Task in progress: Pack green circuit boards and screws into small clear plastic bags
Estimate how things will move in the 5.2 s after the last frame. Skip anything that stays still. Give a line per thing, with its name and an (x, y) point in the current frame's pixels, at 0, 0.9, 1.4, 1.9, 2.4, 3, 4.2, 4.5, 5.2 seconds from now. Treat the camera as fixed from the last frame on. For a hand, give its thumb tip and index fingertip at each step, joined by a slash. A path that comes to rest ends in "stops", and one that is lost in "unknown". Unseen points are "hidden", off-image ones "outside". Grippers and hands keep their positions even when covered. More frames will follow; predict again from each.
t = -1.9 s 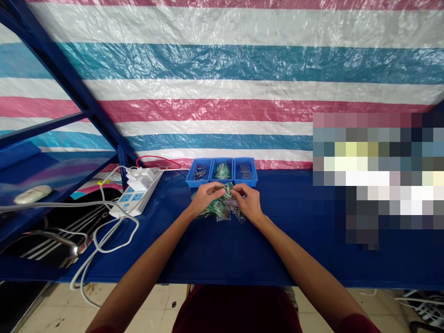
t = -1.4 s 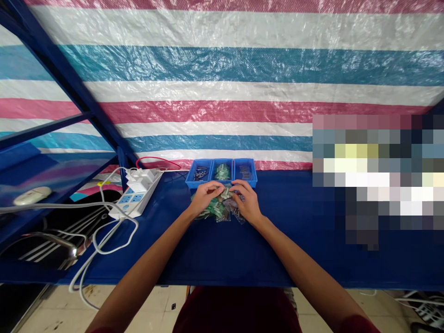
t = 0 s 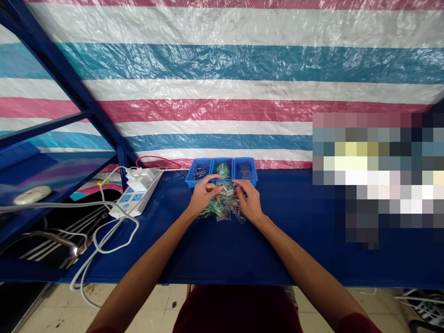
small clear bag of green circuit boards: (228, 190) (227, 193) (229, 191) (228, 191) (228, 191) (224, 178) (223, 171) stops
left hand: (224, 188)/(221, 179) (226, 191)/(225, 185) (226, 191)/(226, 191) (226, 192)/(221, 199) (227, 193)/(222, 199) (221, 178)/(219, 185) (214, 220)/(214, 190) (215, 219)/(215, 190) (220, 216)/(219, 191)
right hand: (239, 188)/(231, 184) (233, 190)/(232, 194) (235, 189)/(236, 195) (233, 189)/(233, 194) (235, 188)/(234, 194) (238, 185)/(232, 191) (228, 220)/(229, 190) unknown

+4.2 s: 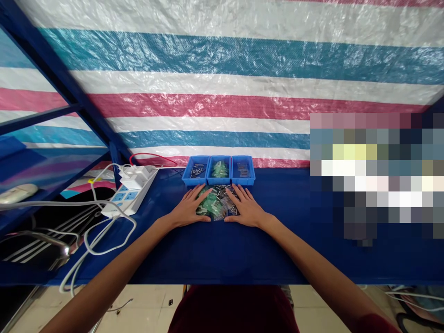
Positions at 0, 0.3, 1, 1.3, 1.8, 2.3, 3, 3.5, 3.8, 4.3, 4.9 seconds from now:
left hand: (211, 219)/(212, 189) (213, 219)/(213, 189) (217, 215)/(217, 190) (218, 215)/(216, 191) (218, 214)/(217, 190) (217, 212)/(216, 187) (209, 183)/(215, 179) (220, 189)/(220, 188) (217, 190)/(219, 188) (217, 188)/(218, 189) (217, 184)/(219, 186)

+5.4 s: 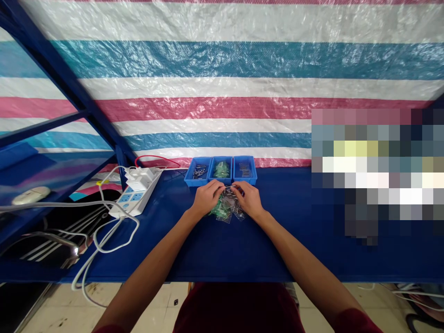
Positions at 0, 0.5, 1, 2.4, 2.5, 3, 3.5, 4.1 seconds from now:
left hand: (224, 188)/(225, 189) (225, 188)/(225, 190) (225, 187)/(224, 192) (227, 189)/(225, 184) (227, 190)/(224, 184) (225, 186)/(225, 186) (221, 184)/(224, 186) (219, 182)/(223, 180)
right hand: (232, 188)/(231, 186) (232, 189)/(234, 194) (233, 188)/(236, 192) (232, 188)/(228, 188) (231, 189)/(227, 191) (233, 186)/(232, 191) stops

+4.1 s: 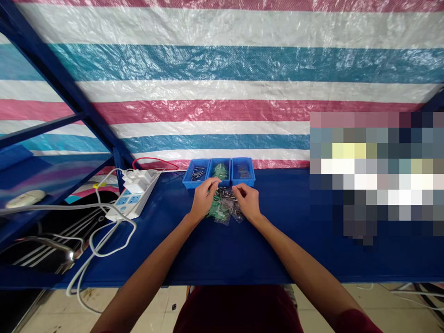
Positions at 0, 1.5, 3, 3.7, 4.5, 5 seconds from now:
left hand: (218, 184)/(222, 182) (224, 188)/(223, 188) stops

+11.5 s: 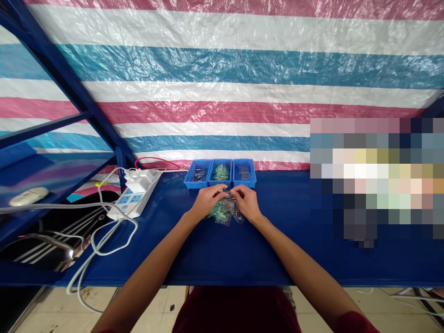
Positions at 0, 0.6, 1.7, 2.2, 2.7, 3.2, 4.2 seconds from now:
left hand: (227, 194)/(227, 188) (223, 190)/(224, 188) (206, 182)/(211, 178) (206, 182)/(211, 178) (223, 189)/(226, 188) (226, 190)/(224, 200) (225, 188)/(224, 194)
right hand: (232, 191)/(231, 195) (235, 188)/(233, 191) (238, 188)/(236, 185) (239, 189)/(238, 184) (238, 190)/(234, 192) (235, 192)/(225, 186) (234, 195)/(225, 188)

